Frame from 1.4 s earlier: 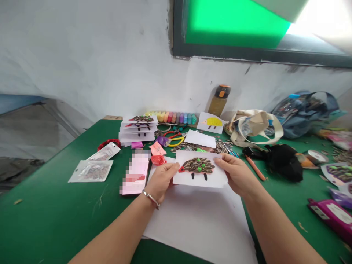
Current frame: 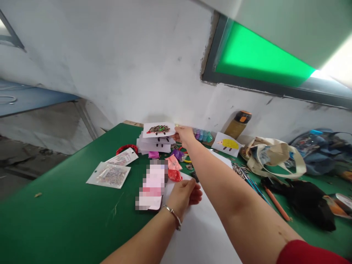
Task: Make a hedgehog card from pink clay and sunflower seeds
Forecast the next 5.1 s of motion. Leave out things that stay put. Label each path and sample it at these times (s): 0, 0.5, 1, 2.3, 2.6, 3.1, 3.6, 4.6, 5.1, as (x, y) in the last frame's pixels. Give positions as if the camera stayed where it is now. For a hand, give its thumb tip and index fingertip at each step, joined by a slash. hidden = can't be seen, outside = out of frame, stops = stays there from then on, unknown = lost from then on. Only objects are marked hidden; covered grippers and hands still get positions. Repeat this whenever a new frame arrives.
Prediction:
hedgehog card with sunflower seeds: (162, 125) (159, 131) (160, 129) (164, 128) (177, 142) stops
black clay bag: (195, 177) (195, 177) (195, 177) (195, 177) (195, 177) (195, 177) (211, 168) stops
left hand: (197, 176)/(199, 189) (199, 179)/(200, 191) (201, 180)/(199, 194) (202, 182)/(202, 193) (202, 184)/(203, 192) (208, 191)/(208, 199) (208, 193)/(209, 200) (202, 185)/(203, 189) (210, 209)/(213, 212)

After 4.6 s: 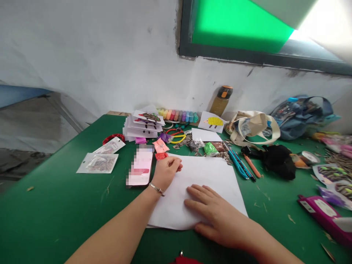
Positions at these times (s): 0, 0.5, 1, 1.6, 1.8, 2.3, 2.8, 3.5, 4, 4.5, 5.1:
red clay bag: (161, 156) (161, 156) (163, 155) (177, 147) stops
left hand: (182, 159)/(183, 163) (190, 178)/(193, 180) (192, 184)/(194, 184) (193, 182)/(194, 182) (193, 183)/(194, 183) (191, 176)/(192, 182) (169, 151)/(172, 150) (175, 161)/(177, 159) (179, 164)/(180, 164) (172, 161)/(174, 154) (170, 156)/(174, 152)
right hand: (198, 231)/(182, 205) (182, 161)/(174, 159) (166, 157)/(164, 153) (188, 154)/(183, 150) (195, 161)/(190, 161) (194, 163)/(189, 157) (196, 159)/(191, 156) (194, 162)/(191, 163) (194, 163)/(189, 162) (193, 163)/(190, 162) (194, 162)/(189, 157)

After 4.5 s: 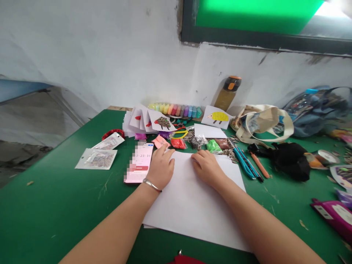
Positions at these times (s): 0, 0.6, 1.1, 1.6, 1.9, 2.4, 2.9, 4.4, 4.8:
white paper sheet: (194, 191) (194, 190) (195, 184) (193, 163) (194, 162) (198, 142) (205, 191) (198, 168) (198, 172)
left hand: (172, 158)/(174, 151) (170, 154)/(175, 149) (177, 154)/(176, 155) (172, 151)/(166, 160) (173, 147)/(171, 150) (160, 138)/(170, 140) (188, 172)/(189, 162) (201, 185)/(204, 167) (202, 198)/(205, 176)
right hand: (195, 161)/(192, 159) (196, 160)/(191, 154) (206, 150)/(201, 153) (198, 157)/(200, 139) (175, 195)/(175, 160) (217, 161)/(206, 158) (251, 217)/(228, 216) (221, 178)/(221, 181) (228, 168)/(228, 171)

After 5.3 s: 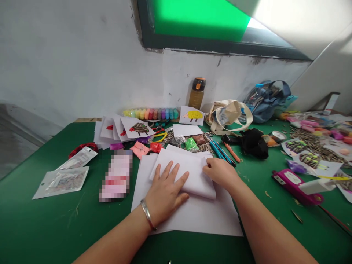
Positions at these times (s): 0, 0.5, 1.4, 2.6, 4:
white paper sheet: (184, 173) (185, 173) (182, 180) (176, 167) (179, 169)
left hand: (185, 194)/(189, 174) (187, 194)/(190, 177) (170, 172)/(168, 154) (154, 156)/(153, 154) (151, 154)/(152, 158)
right hand: (208, 168)/(210, 172) (194, 155)/(192, 154) (188, 158)/(186, 161) (200, 148)/(196, 146) (204, 149)/(204, 151)

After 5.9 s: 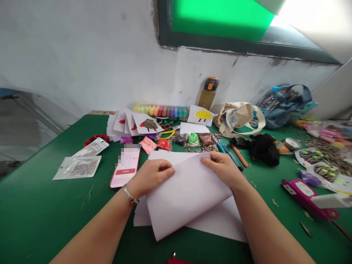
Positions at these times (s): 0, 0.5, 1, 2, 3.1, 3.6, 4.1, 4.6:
white paper sheet: (186, 191) (186, 194) (187, 194) (186, 193) (185, 174) (183, 170) (181, 165) (183, 164)
left hand: (175, 170)/(176, 174) (175, 171)/(176, 177) (176, 170)/(175, 178) (175, 167)/(172, 177) (169, 157)/(169, 163) (168, 156)/(168, 161) (165, 153)/(165, 158) (165, 154)/(165, 161)
right hand: (202, 160)/(204, 164) (201, 162)/(205, 166) (201, 161)/(206, 167) (205, 158)/(205, 166) (213, 150)/(206, 153) (206, 154)/(202, 154) (202, 157)/(202, 166) (199, 163)/(196, 171)

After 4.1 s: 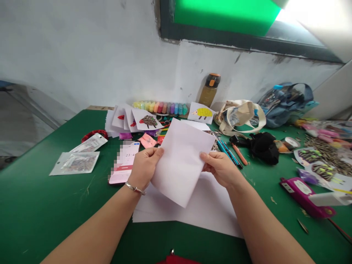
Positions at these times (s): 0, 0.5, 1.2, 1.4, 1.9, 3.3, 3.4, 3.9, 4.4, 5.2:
white paper sheet: (181, 161) (183, 161) (180, 156) (179, 155) (174, 150) (185, 163) (186, 165) (188, 168) (182, 163) (178, 157)
left hand: (165, 149)/(164, 154) (165, 150)/(164, 157) (162, 149)/(162, 154) (162, 148)/(162, 152) (156, 144)/(156, 148) (165, 151)/(165, 157) (167, 152)/(166, 158) (170, 154)/(169, 160) (164, 149)/(163, 155) (157, 146)/(158, 152)
right hand: (202, 154)/(202, 163) (199, 160)/(196, 168) (194, 175)/(196, 183) (192, 174)/(196, 184) (188, 176)/(194, 186) (205, 149)/(201, 152) (208, 147)/(206, 152) (215, 145)/(216, 149) (204, 147)/(200, 153) (191, 162)/(194, 171)

